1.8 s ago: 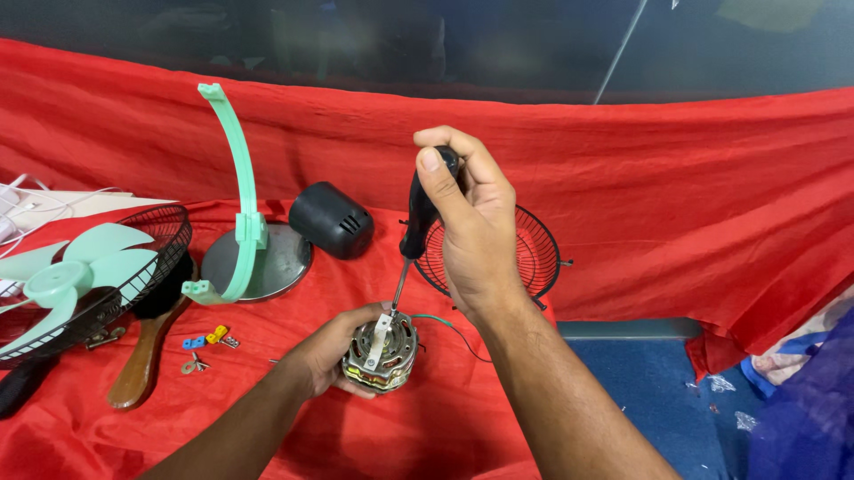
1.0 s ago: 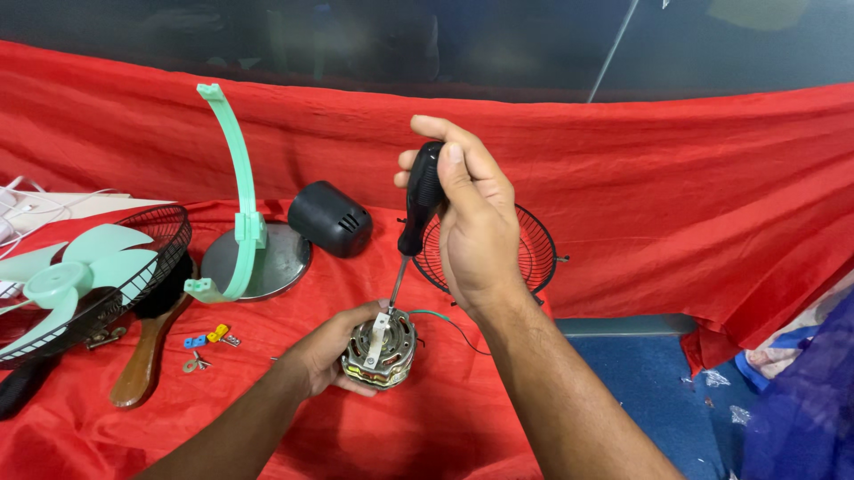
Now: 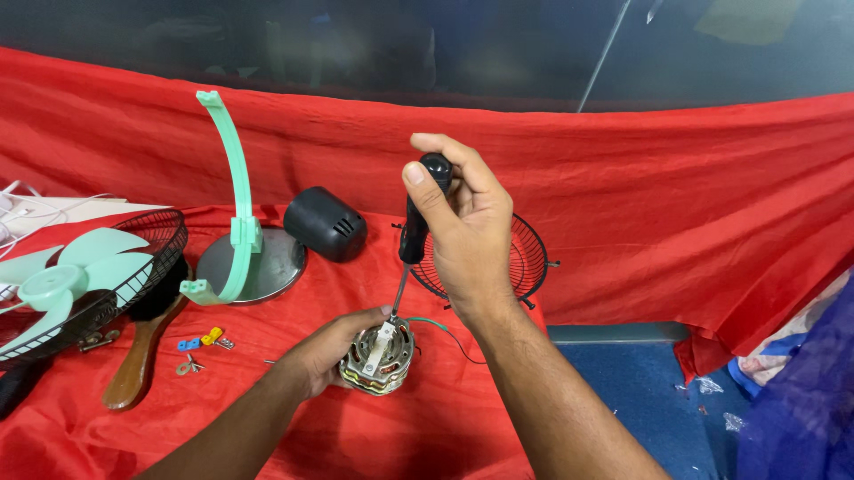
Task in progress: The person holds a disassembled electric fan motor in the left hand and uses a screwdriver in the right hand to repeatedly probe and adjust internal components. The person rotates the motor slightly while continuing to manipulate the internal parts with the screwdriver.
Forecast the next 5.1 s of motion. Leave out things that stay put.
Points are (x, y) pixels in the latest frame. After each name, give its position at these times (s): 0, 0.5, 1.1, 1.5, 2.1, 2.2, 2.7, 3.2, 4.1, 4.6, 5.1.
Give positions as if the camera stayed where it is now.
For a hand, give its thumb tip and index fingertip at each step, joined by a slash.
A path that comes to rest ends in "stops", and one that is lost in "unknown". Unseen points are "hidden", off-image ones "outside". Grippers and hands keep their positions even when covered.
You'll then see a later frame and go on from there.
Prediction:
black-handled screwdriver: (415, 235) (413, 233) (410, 232) (412, 233) (416, 234) (416, 234) (417, 232) (414, 232) (418, 233) (417, 234) (441, 224)
right hand: (411, 171)/(415, 137) (431, 161)/(417, 136) (446, 158)/(418, 131) (414, 165)/(414, 137) (427, 161)/(422, 137) (434, 155)/(422, 129) (424, 164)/(423, 134) (433, 159)/(425, 137) (459, 157)/(434, 137) (440, 156)/(421, 138) (512, 137)/(459, 128)

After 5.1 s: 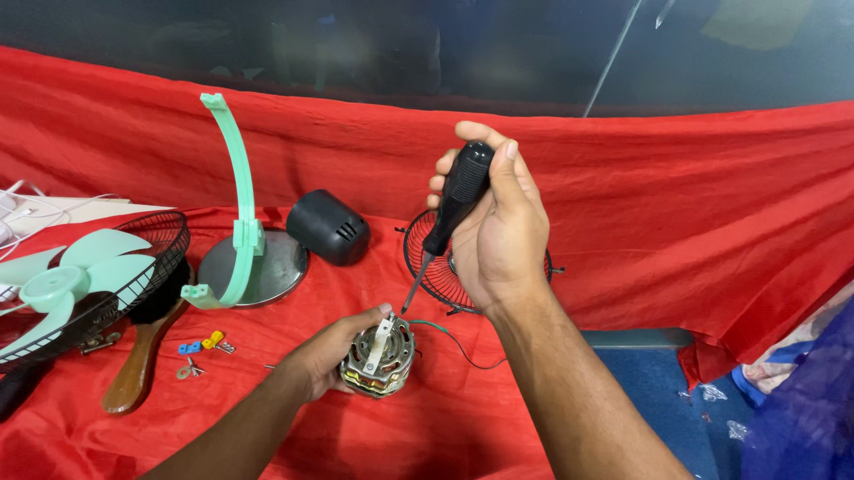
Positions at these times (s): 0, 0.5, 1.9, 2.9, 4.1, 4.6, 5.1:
black-handled screwdriver: (444, 227) (421, 259) (413, 270) (407, 271) (405, 267) (397, 262) (396, 260)
right hand: (517, 141)/(464, 130) (486, 171)/(425, 165) (470, 190)/(417, 184) (445, 183)/(398, 192) (389, 210)/(401, 175) (388, 214)/(397, 166) (399, 207)/(394, 174)

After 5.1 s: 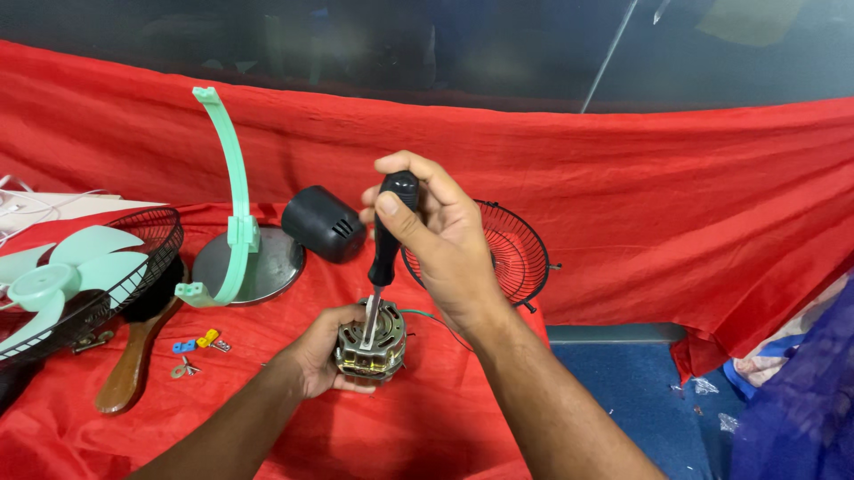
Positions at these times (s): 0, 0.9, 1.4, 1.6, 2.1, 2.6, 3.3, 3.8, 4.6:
black-handled screwdriver: (384, 256) (382, 257) (388, 245) (381, 249) (380, 250) (380, 250) (370, 243) (357, 244) (351, 239)
left hand: (366, 308)/(392, 329) (369, 304)/(394, 319) (364, 296)/(392, 309) (361, 301)/(391, 313) (357, 301)/(389, 309) (357, 300)/(388, 313) (354, 299)/(383, 313) (359, 301)/(387, 321) (361, 298)/(389, 322)
right hand: (387, 203)/(382, 169) (376, 190)/(371, 163) (390, 177)/(384, 146) (399, 180)/(377, 156) (366, 201)/(373, 159) (375, 185)/(381, 163) (375, 183)/(382, 151) (359, 176)/(363, 156) (390, 163)/(364, 146)

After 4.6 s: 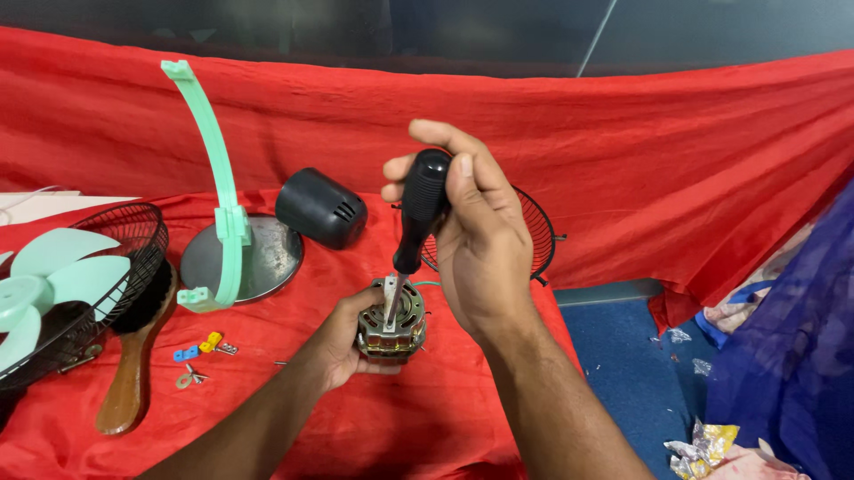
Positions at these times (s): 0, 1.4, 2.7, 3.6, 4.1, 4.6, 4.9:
black-handled screwdriver: (414, 237) (422, 239) (426, 239) (429, 238) stops
left hand: (385, 288)/(413, 310) (386, 287)/(412, 310) (391, 288)/(410, 308) (398, 293)/(415, 312) (395, 289)/(416, 311) (406, 293)/(422, 314) (404, 292)/(421, 314)
right hand: (457, 153)/(421, 134) (439, 157)/(428, 136) (467, 160)/(423, 136) (438, 170)/(431, 142) (461, 155)/(446, 137) (492, 152)/(447, 144) (452, 153)/(434, 131)

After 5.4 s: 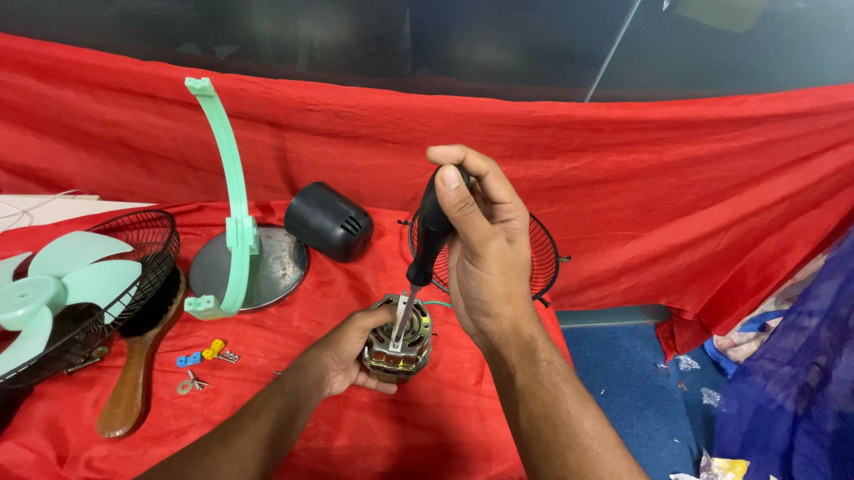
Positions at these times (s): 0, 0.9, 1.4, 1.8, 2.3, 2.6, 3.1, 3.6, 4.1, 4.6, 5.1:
right hand: (449, 172)/(433, 152) (488, 166)/(440, 154) (490, 161)/(438, 150) (455, 172)/(436, 153) (455, 172)/(438, 157) (493, 162)/(438, 152) (468, 165)/(440, 149) (456, 166)/(440, 149) (452, 167)/(438, 151) (475, 164)/(444, 159) (485, 162)/(441, 150)

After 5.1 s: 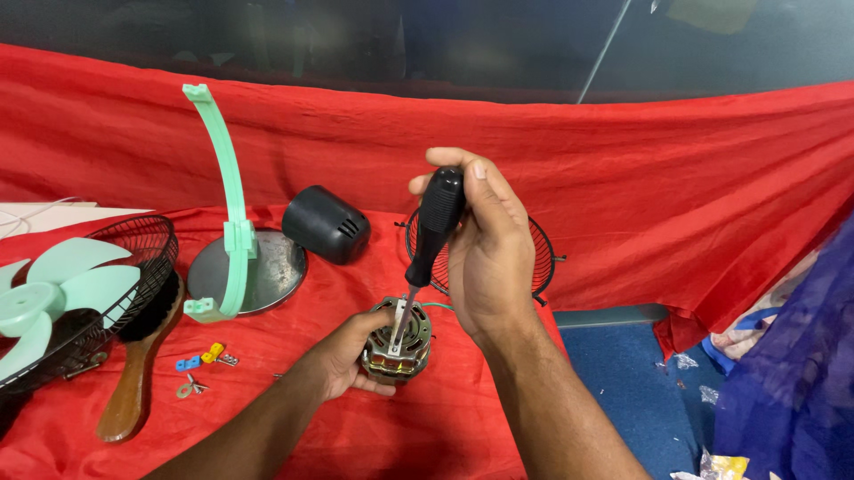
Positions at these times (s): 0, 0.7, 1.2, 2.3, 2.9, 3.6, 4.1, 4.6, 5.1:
right hand: (478, 164)/(434, 152) (486, 164)/(436, 157) (481, 163)/(430, 150) (447, 173)/(423, 151) (447, 173)/(430, 158) (443, 174)/(429, 156) (464, 170)/(437, 156) (487, 165)/(438, 148) (480, 169)/(442, 147)

